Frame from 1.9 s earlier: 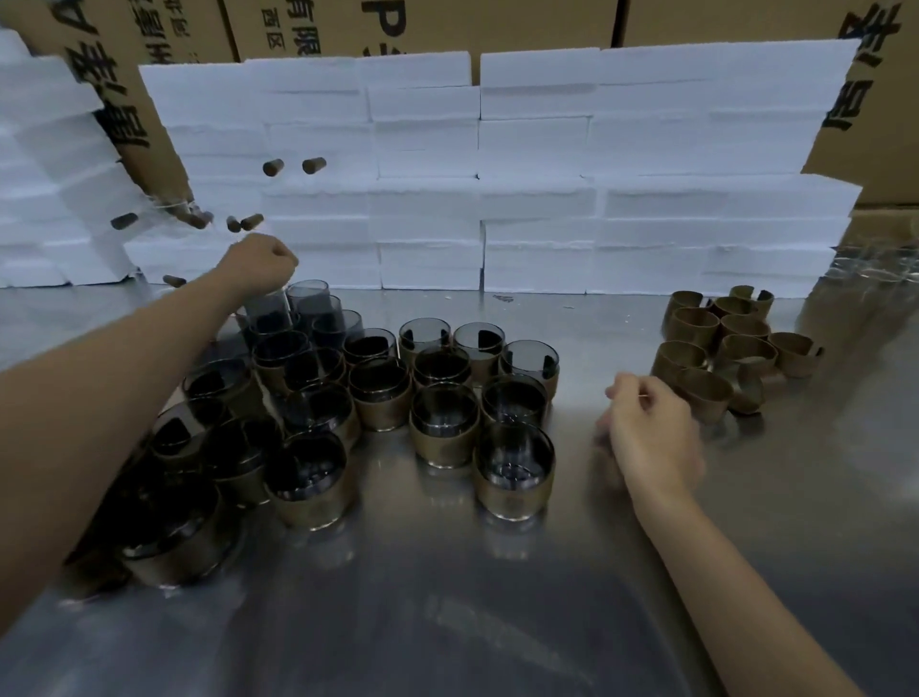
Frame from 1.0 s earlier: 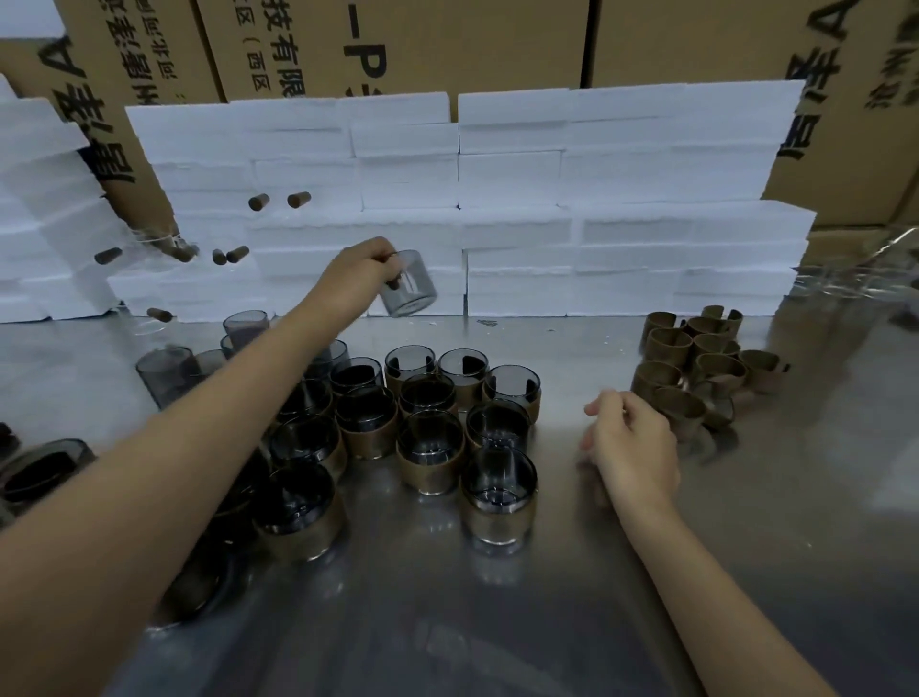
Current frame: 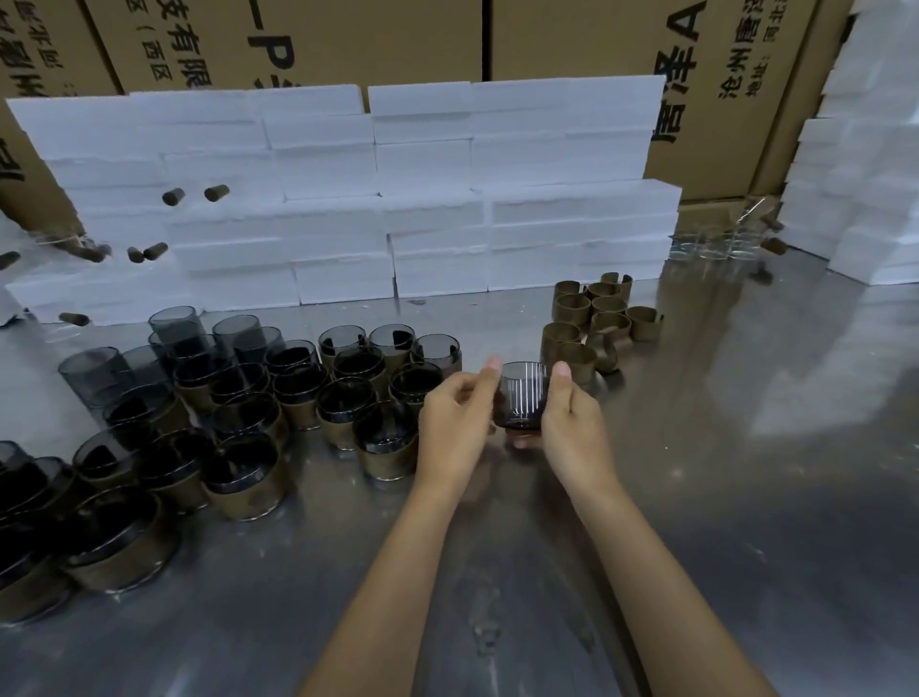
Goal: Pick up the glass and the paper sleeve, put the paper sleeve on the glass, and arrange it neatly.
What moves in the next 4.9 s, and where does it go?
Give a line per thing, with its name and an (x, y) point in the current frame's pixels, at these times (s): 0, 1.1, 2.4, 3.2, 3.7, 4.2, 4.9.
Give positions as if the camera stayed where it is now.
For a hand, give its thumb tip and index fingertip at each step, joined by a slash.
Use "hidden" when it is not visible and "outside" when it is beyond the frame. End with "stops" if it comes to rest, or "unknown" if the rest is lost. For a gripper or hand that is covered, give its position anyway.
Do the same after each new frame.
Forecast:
smoky ribbed glass: (520, 395) (506, 384) (504, 395) (504, 393) (521, 386) (521, 393) (504, 385)
left hand: (495, 360)/(505, 388) (472, 362)/(495, 373) (487, 351)/(525, 389) (497, 358)/(515, 368) (543, 384)/(505, 343) (502, 368)/(523, 375) (504, 374)/(498, 356)
right hand: (560, 363)/(516, 385) (529, 366)/(520, 367) (514, 353)/(490, 380) (529, 365)/(482, 381) (557, 357)/(511, 369) (511, 369)/(534, 383) (602, 352)/(616, 350)

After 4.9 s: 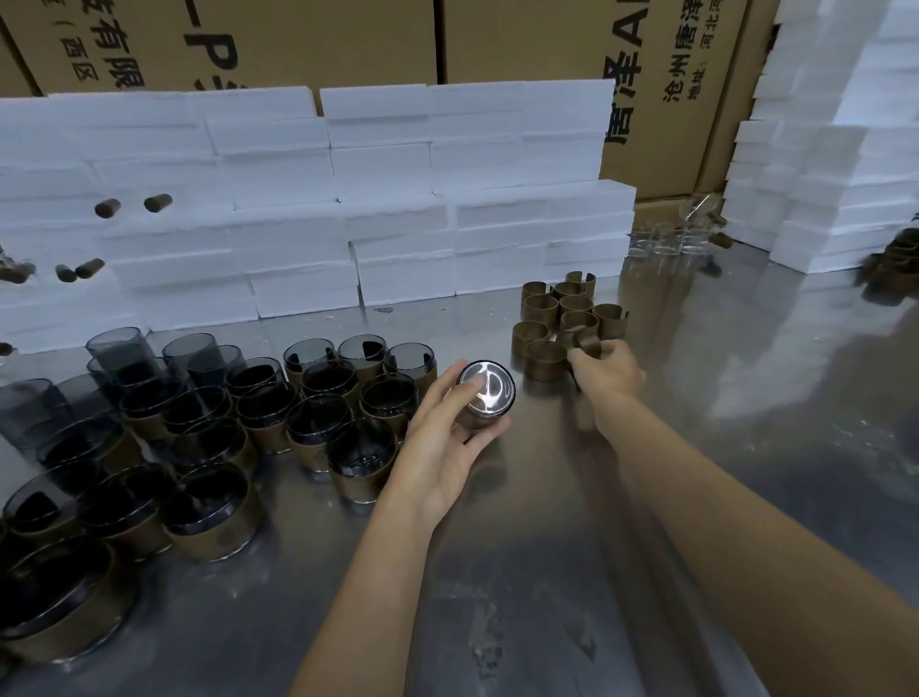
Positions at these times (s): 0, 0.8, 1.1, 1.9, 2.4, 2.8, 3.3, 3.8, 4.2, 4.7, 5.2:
smoky ribbed glass: (484, 392) (480, 407) (486, 398) (507, 402) (510, 435) (519, 450) (529, 459) (525, 410) (485, 401) (474, 421) (457, 405)
brown paper sleeve: (584, 348) (500, 377) (487, 402) (499, 419) (506, 439) (513, 453) (522, 451) (523, 407) (482, 406) (475, 438) (457, 423)
left hand: (484, 382)/(475, 362) (478, 370)/(478, 364) (479, 369)/(480, 365) (487, 382)/(492, 379) (478, 387)/(500, 380) (474, 374)/(488, 407) (481, 369)/(483, 418) (495, 380)/(498, 390) (434, 369)/(476, 376) (444, 357)/(453, 323) (182, 322)/(201, 320)
right hand: (575, 352)/(587, 349) (495, 366)/(481, 366) (493, 343)/(472, 365) (521, 347)/(487, 379) (512, 378)/(500, 389) (496, 378)/(504, 397) (493, 376)/(514, 403) (548, 360)/(519, 359) (469, 394)/(482, 375) (445, 407)/(483, 387) (520, 366)/(505, 379)

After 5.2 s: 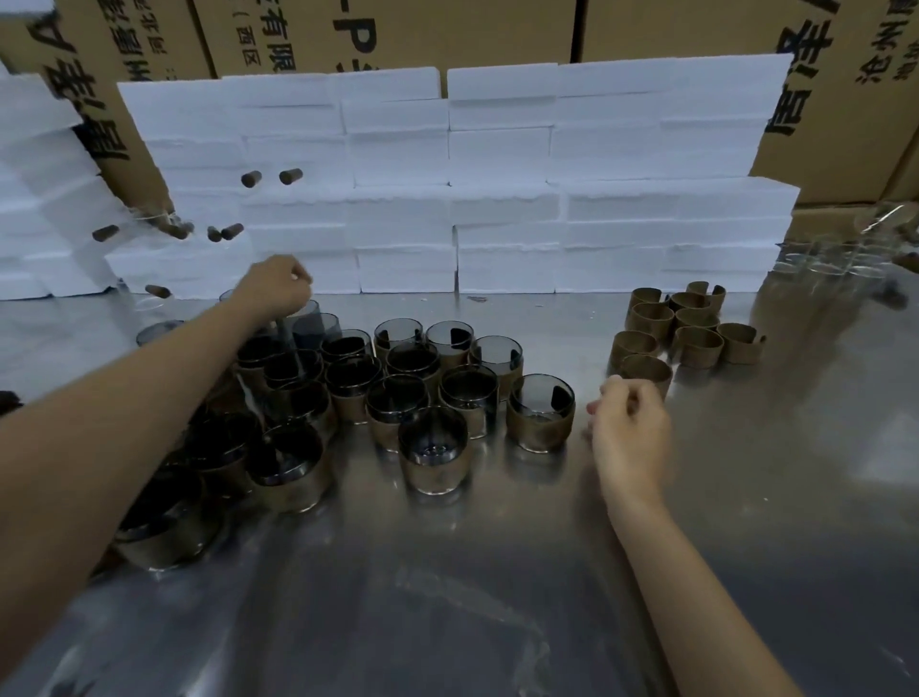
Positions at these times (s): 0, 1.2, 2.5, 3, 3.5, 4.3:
smoky ribbed glass: (299, 320) (568, 323) (617, 410) (612, 415) (590, 399) (589, 408)
left hand: (293, 287)/(309, 287) (563, 277)/(561, 298) (620, 383)/(636, 393) (589, 390)/(594, 385) (577, 357)/(600, 384) (556, 370)/(579, 388)
right hand: (618, 381)/(598, 392) (657, 349)/(617, 370) (632, 355)/(634, 386) (659, 383)/(613, 390) (601, 374)/(593, 382) (623, 391)/(592, 379)

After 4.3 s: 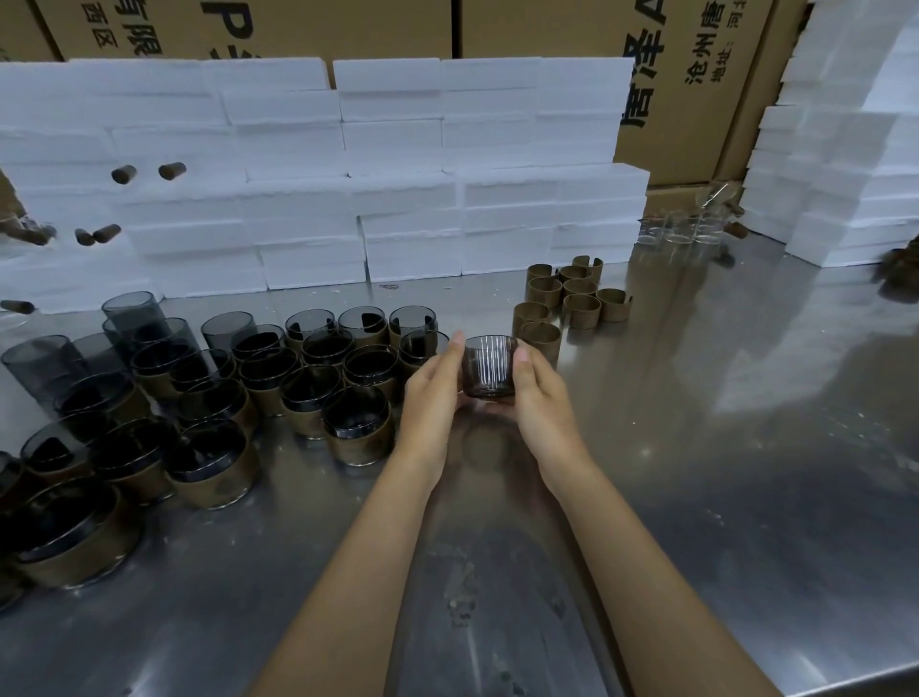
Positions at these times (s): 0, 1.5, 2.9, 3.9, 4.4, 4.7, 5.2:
smoky ribbed glass: (490, 366) (500, 350) (493, 373) (492, 369) (501, 380) (500, 378) (511, 377)
brown paper sleeve: (540, 341) (540, 341) (540, 341) (518, 360) (508, 385) stops
left hand: (461, 339)/(483, 353) (481, 353)/(485, 322) (485, 342)/(508, 354) (504, 341)/(505, 347) (513, 370)/(509, 357) (508, 375)/(510, 357) (518, 371)/(497, 354)
right hand: (518, 350)/(493, 344) (530, 342)/(492, 349) (507, 340)/(524, 365) (486, 381)/(511, 342) (492, 315)/(478, 366) (506, 306)/(489, 365) (523, 341)/(506, 358)

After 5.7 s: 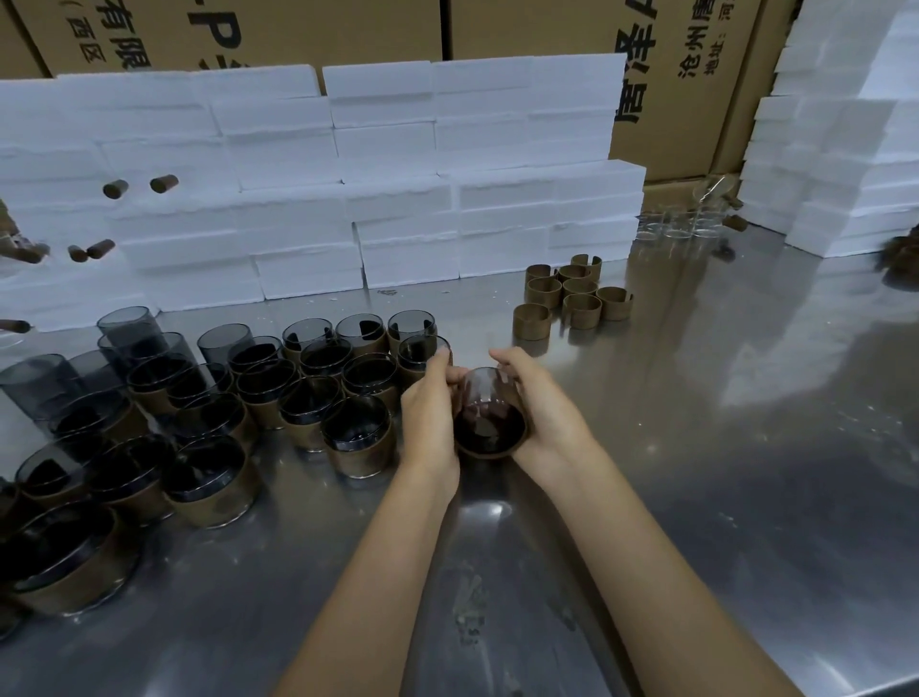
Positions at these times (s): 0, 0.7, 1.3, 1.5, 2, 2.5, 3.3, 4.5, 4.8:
smoky ribbed glass: (490, 412) (499, 429) (519, 369) (468, 337) (477, 352) (466, 389) (412, 395) stops
brown paper sleeve: (490, 423) (496, 426) (523, 369) (468, 337) (477, 363) (473, 405) (413, 414) stops
smoky ribbed glass: (224, 343) (224, 343) (224, 343) (224, 343) (224, 343) (224, 343) (224, 343) (565, 338) (519, 360)
left hand: (450, 350)/(476, 377) (469, 349)/(465, 393) (521, 358)/(520, 362) (443, 333)/(484, 337) (444, 343)/(483, 342) (424, 370)/(450, 342) (201, 315)/(229, 315) (552, 322)/(549, 333) (491, 342)/(524, 349)
right hand: (482, 356)/(471, 367) (473, 360)/(497, 387) (561, 320)/(530, 326) (497, 343)/(492, 313) (462, 377)/(490, 320) (442, 419)/(468, 366) (500, 363)/(494, 362) (579, 320)/(531, 328) (515, 322)/(488, 346)

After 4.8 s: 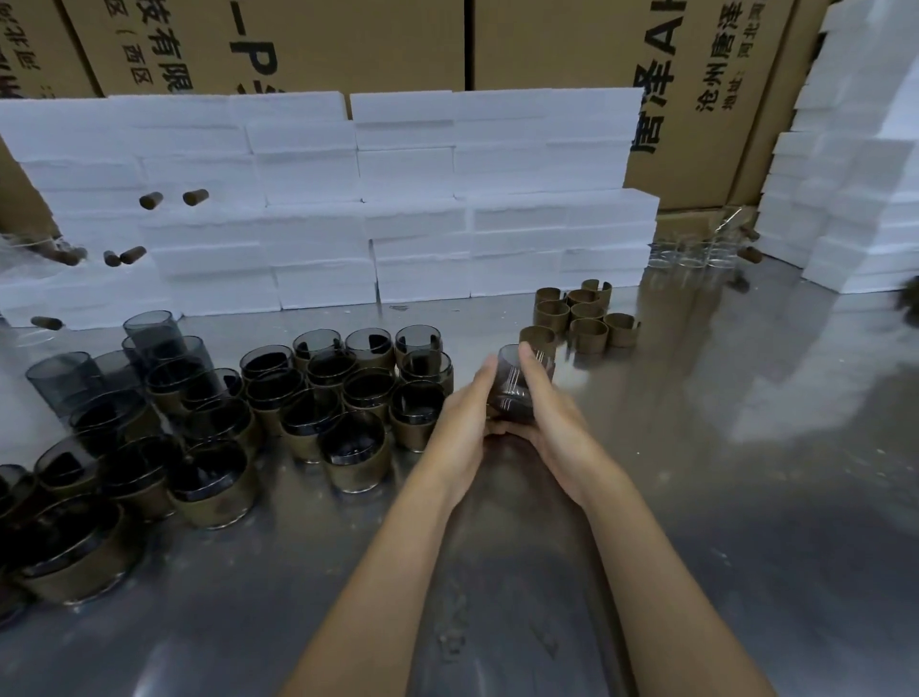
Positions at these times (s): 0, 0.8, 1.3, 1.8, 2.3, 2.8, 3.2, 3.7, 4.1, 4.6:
smoky ribbed glass: (515, 382) (500, 380) (501, 379) (498, 384) (497, 385) (505, 376) (493, 382) (494, 386) (506, 383) (493, 385)
left hand: (493, 363)/(525, 371) (499, 352)/(515, 375) (481, 350)/(488, 362) (494, 343)/(522, 370) (482, 348)/(494, 369) (486, 374)/(499, 350) (508, 361)/(495, 356) (473, 384)/(490, 367) (490, 358)/(522, 369) (481, 351)/(509, 370)
right hand: (516, 344)/(489, 366) (521, 344)/(508, 369) (528, 341)/(502, 378) (507, 348)/(517, 362) (532, 350)/(496, 384) (532, 354)/(508, 387) (517, 360)/(499, 363) (503, 354)/(498, 375) (499, 360)/(524, 360) (489, 361)/(518, 376)

